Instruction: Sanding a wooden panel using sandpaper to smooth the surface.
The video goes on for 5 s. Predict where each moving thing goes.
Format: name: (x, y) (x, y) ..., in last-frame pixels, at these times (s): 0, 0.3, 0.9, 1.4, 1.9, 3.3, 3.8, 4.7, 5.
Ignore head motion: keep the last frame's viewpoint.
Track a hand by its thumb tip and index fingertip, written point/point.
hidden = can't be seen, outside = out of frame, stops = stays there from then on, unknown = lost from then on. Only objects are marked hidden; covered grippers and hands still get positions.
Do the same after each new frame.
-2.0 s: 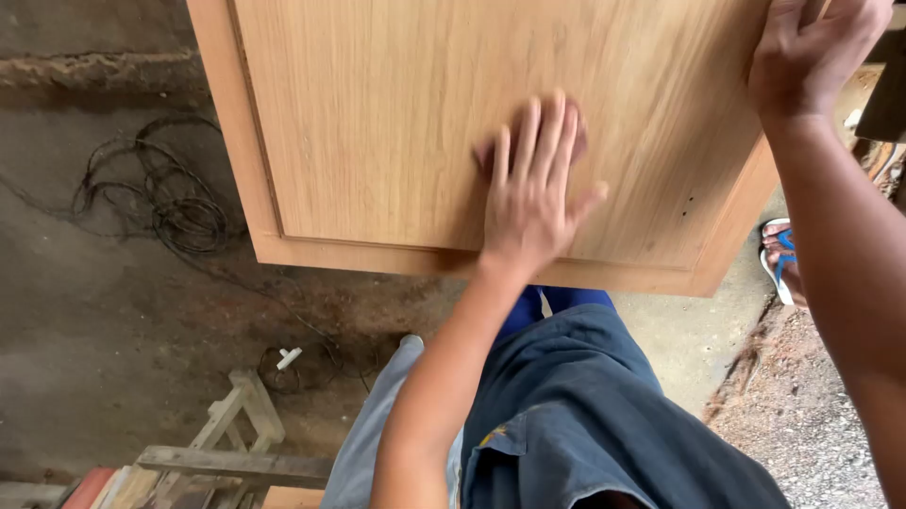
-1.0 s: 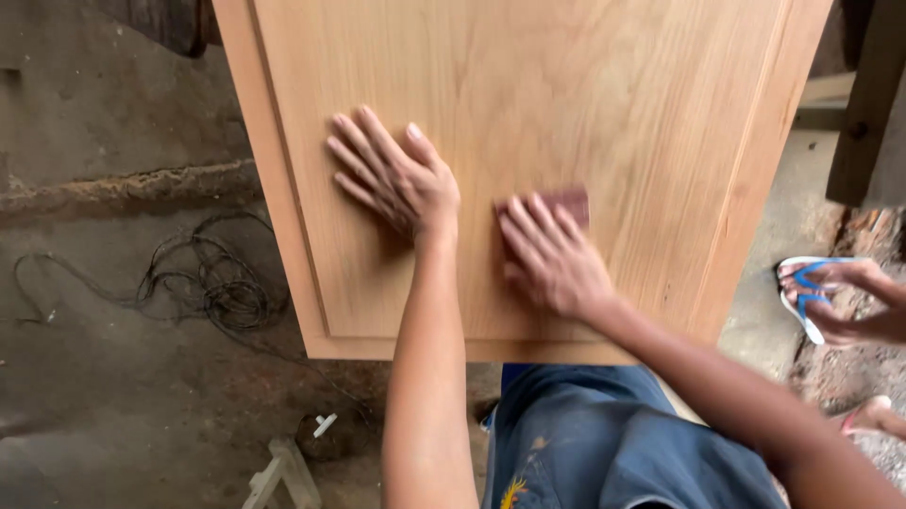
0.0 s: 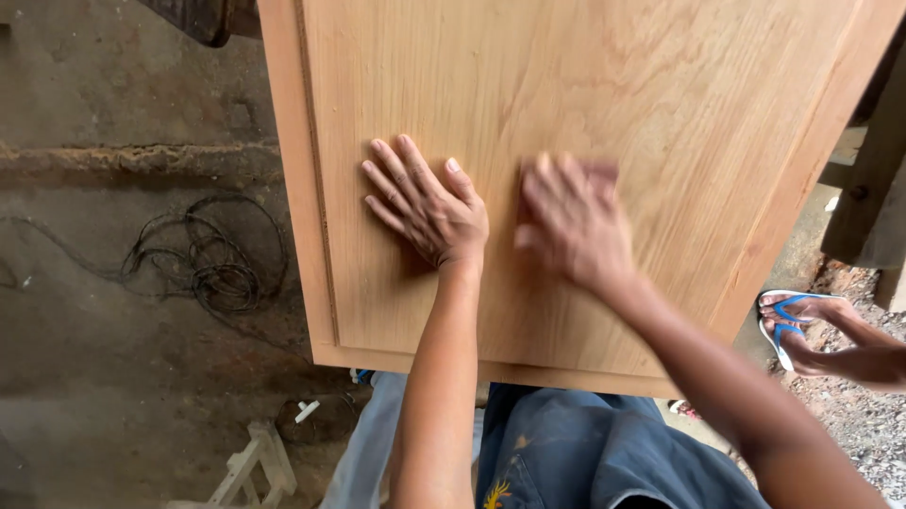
reddish-brown sandpaper: (569, 191) (559, 204) (566, 139) (560, 100) (558, 104) (560, 286) (585, 318) (603, 338) (626, 280)
left hand: (450, 163)/(401, 141) (450, 163)/(403, 139) (449, 161)/(403, 138) (449, 162)/(400, 141) (448, 166)/(401, 141) (463, 188)/(427, 158) (481, 222)/(463, 185) stops
right hand: (515, 238)/(526, 179) (503, 262)/(512, 199) (505, 187)/(519, 124) (503, 142)/(522, 82) (491, 161)/(515, 92) (499, 308)/(535, 259) (519, 337)/(558, 292) (544, 350)/(580, 310) (570, 293)/(595, 261)

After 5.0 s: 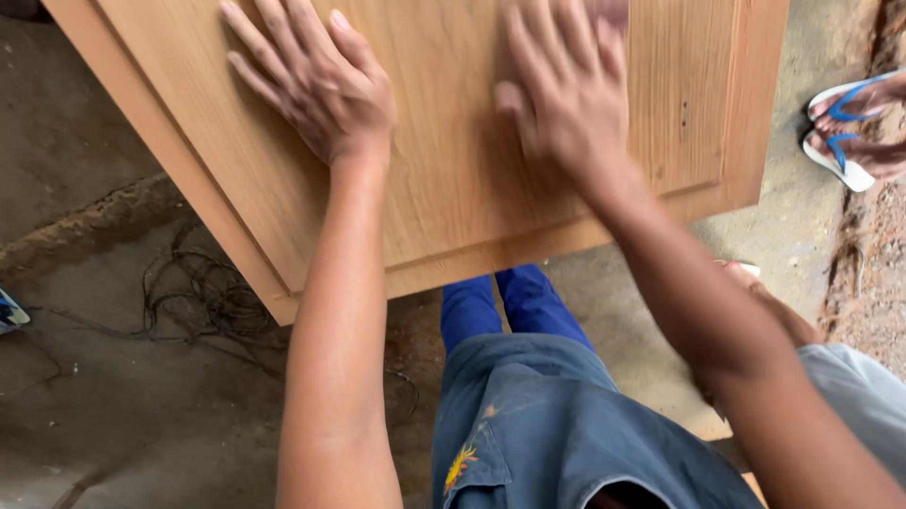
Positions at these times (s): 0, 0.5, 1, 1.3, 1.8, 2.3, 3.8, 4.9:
reddish-brown sandpaper: (569, 24) (614, 55) (642, 49) (631, 188) (628, 179) (637, 76) (637, 212) (630, 196)
right hand: (502, 86)/(516, 18) (538, 94)/(575, 25) (564, 96)/(601, 21) (599, 205)/(600, 176) (645, 187)/(627, 178) (623, 98)/(588, 64) (626, 236)/(599, 208) (616, 220)/(591, 183)

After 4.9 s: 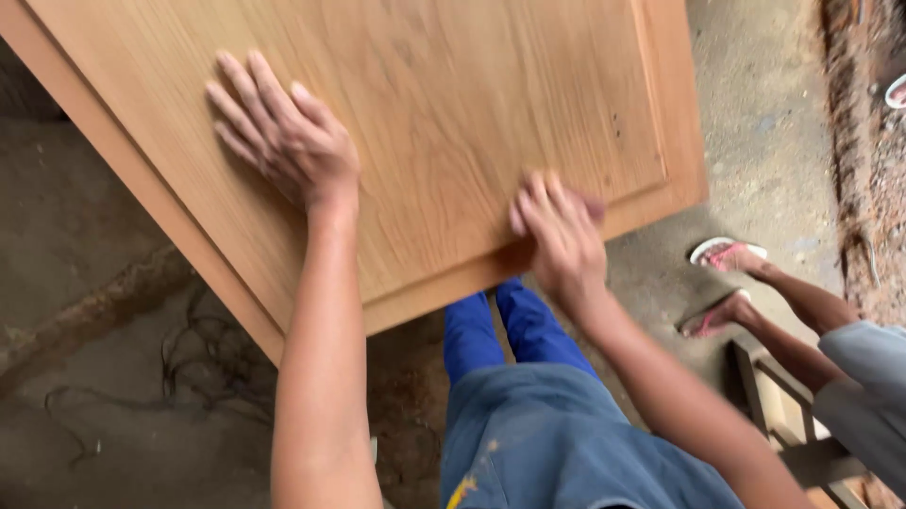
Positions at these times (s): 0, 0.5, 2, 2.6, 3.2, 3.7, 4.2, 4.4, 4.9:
reddish-brown sandpaper: (559, 205) (570, 232) (526, 110) (537, 225) (518, 187) (522, 136) (536, 135) (550, 190) (504, 141)
right hand: (550, 227)/(525, 197) (574, 250)/(535, 225) (517, 130)/(488, 104) (522, 251)/(505, 219) (516, 206)/(484, 181) (515, 154)/(485, 131) (528, 157)/(500, 125) (547, 207)/(517, 181) (497, 158)/(468, 137)

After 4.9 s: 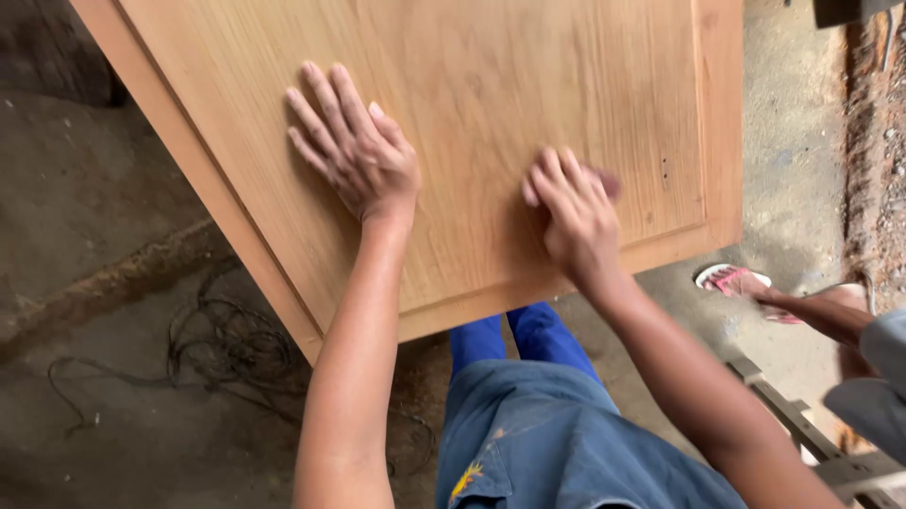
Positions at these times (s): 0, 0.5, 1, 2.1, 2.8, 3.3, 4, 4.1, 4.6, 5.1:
reddish-brown sandpaper: (572, 181) (552, 144) (550, 102) outside (505, 67) (482, 48) outside (489, 105) (499, 105) (508, 155)
left hand: (369, 107)/(332, 66) (382, 106)/(340, 58) outside outside outside outside outside outside outside outside
right hand: (565, 196)/(537, 173) (492, 175)/(516, 123) (479, 138)/(516, 66) outside (453, 125)/(467, 57) (427, 113)/(443, 38) (384, 31)/outside (438, 168)/(451, 91) (449, 178)/(455, 87) (443, 226)/(470, 145)

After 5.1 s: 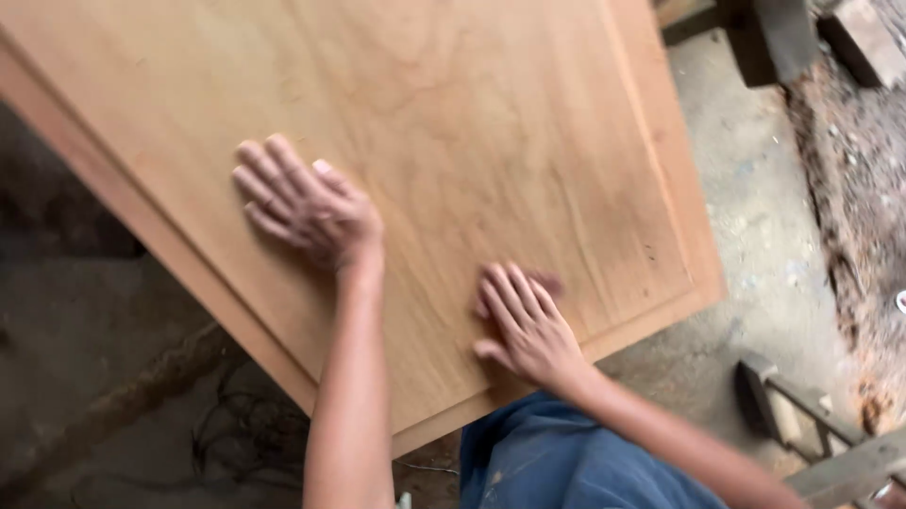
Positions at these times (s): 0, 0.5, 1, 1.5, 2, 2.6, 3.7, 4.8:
reddish-brown sandpaper: (517, 287) (504, 304) (506, 313) (511, 328) (532, 334) (516, 304) (466, 224) (476, 198)
right hand: (473, 356)/(483, 284) (467, 360)/(473, 302) (474, 366)/(477, 313) (473, 384)/(485, 327) (494, 382)/(509, 329) (472, 348)/(491, 292) (419, 264)/(433, 210) (422, 236)/(445, 178)

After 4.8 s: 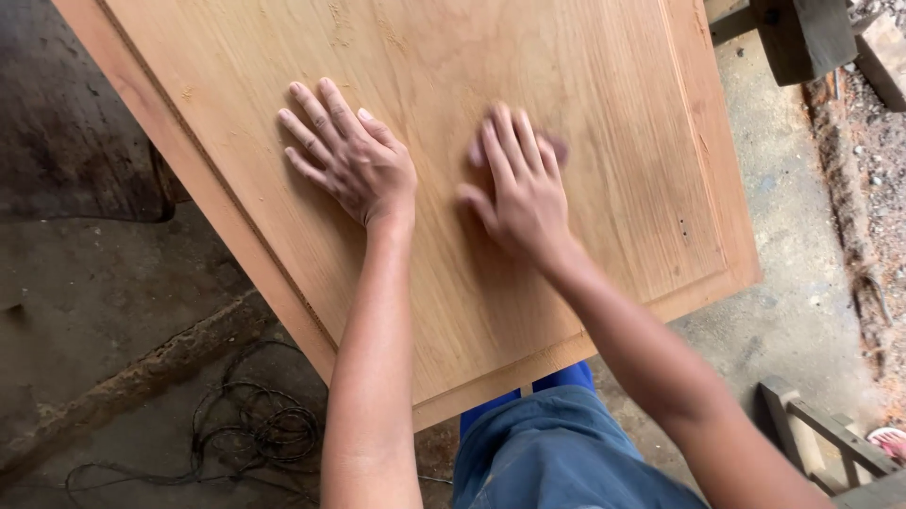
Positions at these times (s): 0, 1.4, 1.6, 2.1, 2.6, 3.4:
reddish-brown sandpaper: (518, 146) (656, 292) (606, 115) (594, 102) (585, 124) (650, 274)
left hand: (358, 114)/(318, 82) (423, 146)/(378, 129) (423, 145)/(379, 125) (421, 141)/(373, 123) (416, 146)/(373, 130) (417, 149)/(377, 129)
right hand: (460, 185)/(488, 124) (616, 334)/(629, 280) (555, 164)/(575, 99) (541, 156)/(562, 90) (536, 183)/(553, 115) (611, 315)/(611, 260)

